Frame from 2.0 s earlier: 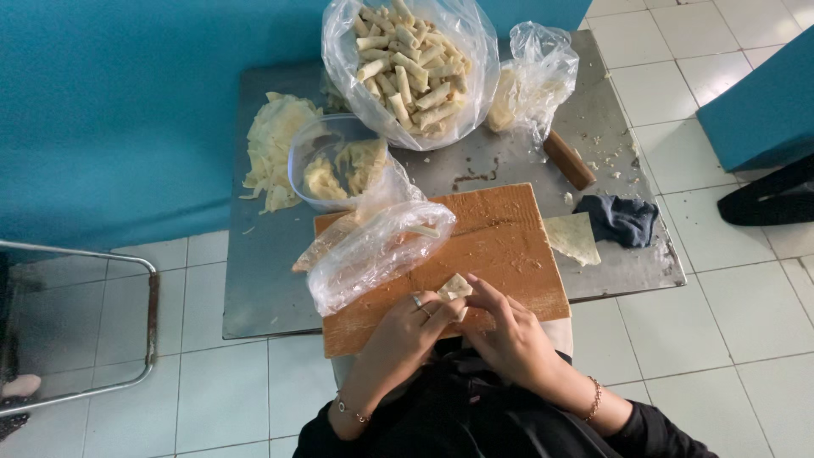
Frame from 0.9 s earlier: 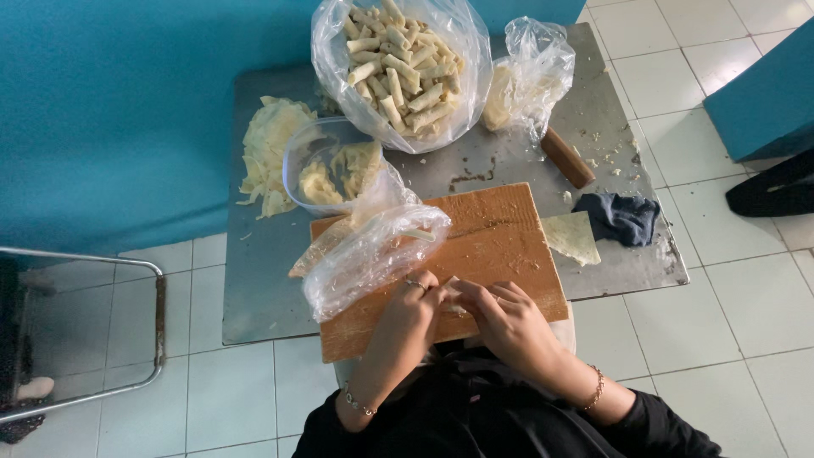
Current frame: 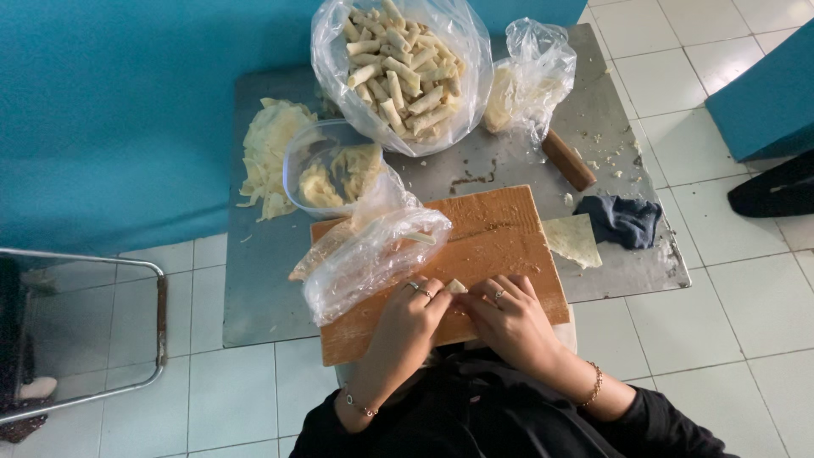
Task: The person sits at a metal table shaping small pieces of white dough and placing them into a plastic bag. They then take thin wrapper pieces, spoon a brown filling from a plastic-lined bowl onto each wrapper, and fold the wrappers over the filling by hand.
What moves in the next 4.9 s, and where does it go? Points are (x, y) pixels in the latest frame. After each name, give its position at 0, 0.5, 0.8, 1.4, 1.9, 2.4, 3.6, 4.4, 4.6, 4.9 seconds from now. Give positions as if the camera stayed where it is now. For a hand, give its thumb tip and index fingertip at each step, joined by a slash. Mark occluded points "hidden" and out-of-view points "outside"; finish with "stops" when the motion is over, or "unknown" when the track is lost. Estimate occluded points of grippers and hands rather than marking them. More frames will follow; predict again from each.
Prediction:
small rolled spring roll: (455, 290) (455, 287) (453, 292) (444, 260) (458, 209) hidden (447, 174) stops
dark blue cloth: (621, 220) (621, 220) (621, 220) (621, 220) (621, 220) (621, 220) (467, 235) (564, 251) (511, 189) (492, 219)
left hand: (434, 309)/(450, 293) (435, 303)/(444, 295) (441, 293)/(451, 278) (439, 268)/(436, 262) (409, 303)/(413, 290) (430, 310)/(429, 301) (421, 313)/(416, 292) (424, 305)/(402, 271) stops
right hand: (469, 314)/(458, 297) (467, 310)/(459, 289) (463, 303)/(461, 284) (456, 276)/(450, 257) (457, 217)/(462, 199) (457, 88)/(463, 20) (478, 225)/(460, 209) (579, 222)/(553, 229) (526, 167)/(511, 164) (502, 202)/(489, 193)

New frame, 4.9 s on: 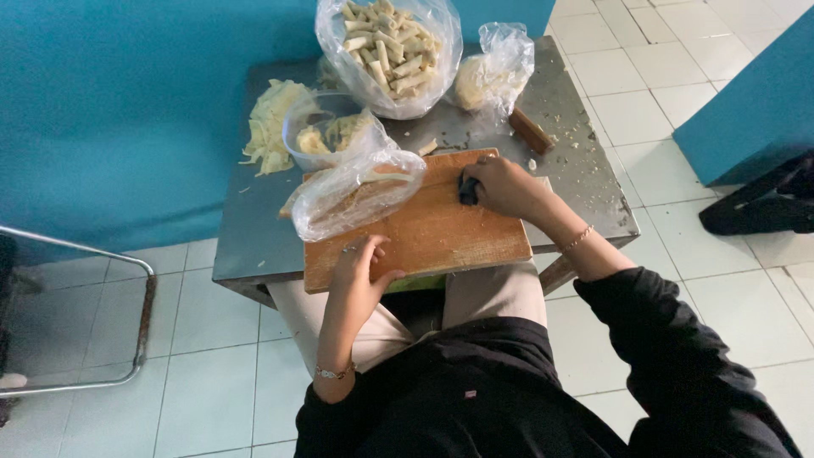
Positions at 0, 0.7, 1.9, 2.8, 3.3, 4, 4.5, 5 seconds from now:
dark blue cloth: (468, 190) (450, 169) (578, 159) stops
thin pale wrapper piece: (544, 186) (544, 186) (527, 193) (463, 279) (479, 285) (459, 290) (466, 299) (465, 300)
left hand: (404, 274)/(388, 241) (403, 274)/(389, 242) (402, 271)/(388, 241) (450, 296)/(457, 278) (462, 302)/(457, 281) (442, 284)/(440, 280) (443, 288)/(441, 293) (459, 295)/(454, 283)
right hand: (480, 187)/(469, 179) (459, 156)/(455, 154) (529, 204)/(537, 199) (483, 281)/(481, 280) (464, 301)/(463, 296) (471, 280)/(462, 279) (465, 285)/(463, 278) (460, 295)/(460, 283)

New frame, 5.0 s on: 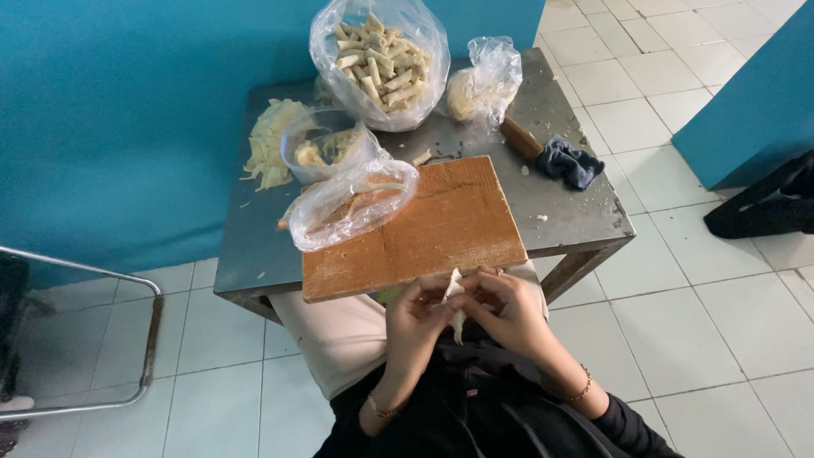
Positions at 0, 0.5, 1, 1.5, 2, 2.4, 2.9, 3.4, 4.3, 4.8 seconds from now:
thin pale wrapper piece: (454, 298) (451, 279) (457, 291) (472, 294) (524, 279) (485, 275) (468, 264) (451, 214) stops
torn pale wrapper layer: hidden (416, 278) (419, 287) (438, 308) (409, 306) (325, 220) (288, 118) (280, 119) hidden hidden
left hand: (458, 303)/(453, 290) (399, 279)/(405, 278) (415, 290)/(417, 269) (438, 294)/(418, 315) (416, 291)/(404, 297) (328, 195)/(331, 191) (295, 115)/(273, 93) (261, 112)/(258, 98) (473, 310)/(477, 300) (467, 330)/(469, 320)
right hand: (460, 303)/(459, 291) (487, 274)/(479, 275) (482, 285)/(485, 275) (487, 283)/(514, 269) (539, 256)/(553, 240) (504, 264)/(489, 255) (483, 267)/(469, 243) (464, 222)/(466, 197) (521, 236)/(542, 227) (518, 221)/(533, 209)

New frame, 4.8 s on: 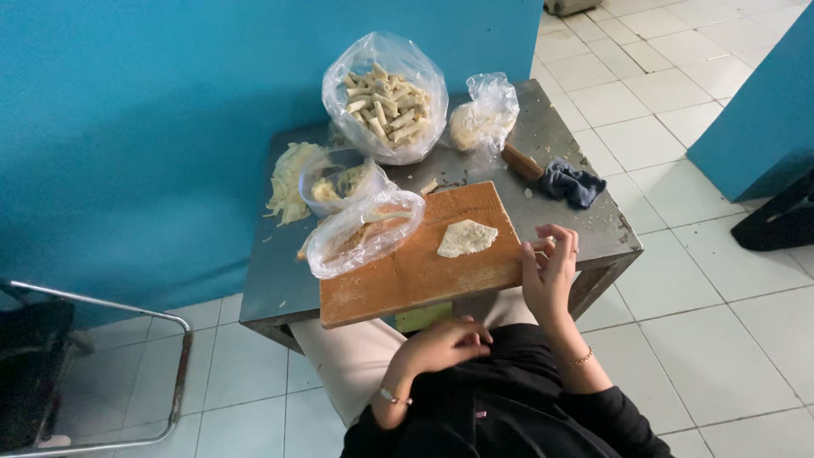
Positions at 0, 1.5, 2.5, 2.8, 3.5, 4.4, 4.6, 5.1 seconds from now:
small rolled spring roll: (429, 187) (429, 187) (389, 216) (381, 180) hidden hidden hidden hidden
clear plastic bag of brown filling: (362, 230) (361, 260) (354, 266) (359, 265) (373, 243) stops
left hand: (485, 354)/(486, 344) (314, 294)/(310, 289) (314, 307)/(302, 287) (312, 297)/(308, 280) (321, 287)/(321, 262) (223, 399)/(207, 339) (240, 435)/(247, 391) (268, 429)/(270, 404)
right hand: (527, 242)/(540, 229) (394, 156)/(382, 156) (390, 225)/(392, 213) (387, 183)/(384, 178) (425, 122)/(410, 97) (597, 141)/(610, 129) (601, 140)/(615, 129) (601, 136)/(613, 124)

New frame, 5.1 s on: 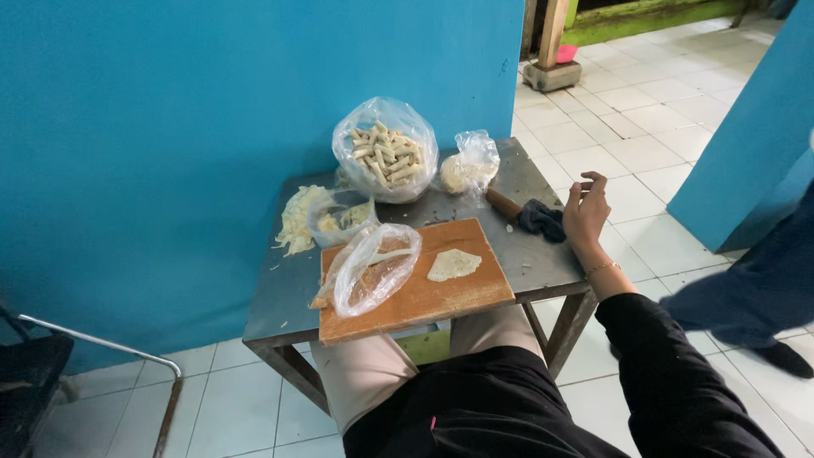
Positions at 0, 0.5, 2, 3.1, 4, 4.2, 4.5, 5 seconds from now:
thin pale wrapper piece: (454, 265) (454, 265) hidden (465, 267) (456, 286) (463, 287) (454, 287) (454, 286)
left hand: outside/(261, 438) outside (288, 217)/(302, 220) (453, 283)/(450, 271) (451, 307)/(444, 284) (457, 301)/(452, 279) (447, 304)/(438, 283) (451, 317)/(458, 299)
right hand: (576, 185)/(586, 175) (574, 187)/(581, 176) (335, 198)/(335, 194) (512, 247)/(513, 215) (501, 283)/(487, 249) (500, 280)/(490, 245) (464, 277)/(467, 237) (464, 266)/(464, 231)

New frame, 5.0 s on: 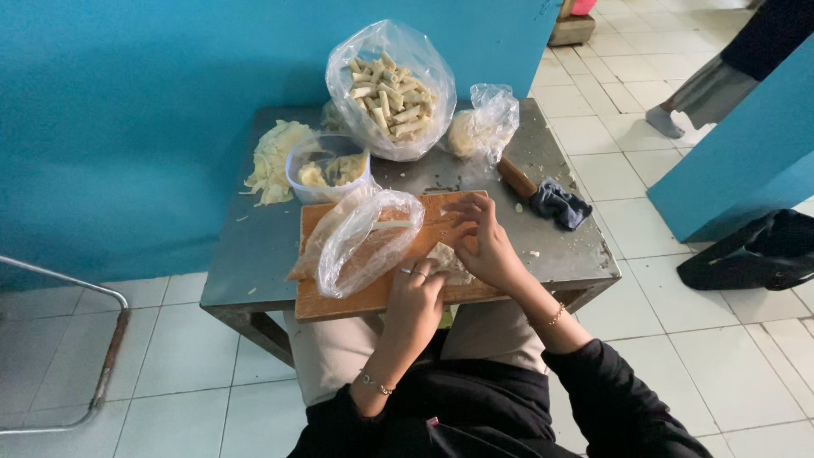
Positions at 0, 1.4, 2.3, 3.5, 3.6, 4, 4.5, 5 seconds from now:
left hand: (438, 292)/(448, 274) (462, 301)/(453, 267) (461, 297)/(455, 264) (462, 303)/(458, 276) (459, 304)/(455, 282) (457, 308)/(451, 285) (450, 302)/(442, 284) (339, 268)/(310, 258)
right hand: (458, 239)/(465, 201) (470, 265)/(447, 240) (481, 261)/(453, 240) (466, 269)/(444, 243) (462, 279)/(442, 250) (469, 270)/(447, 244) (472, 268)/(463, 253) (399, 232)/(406, 222)

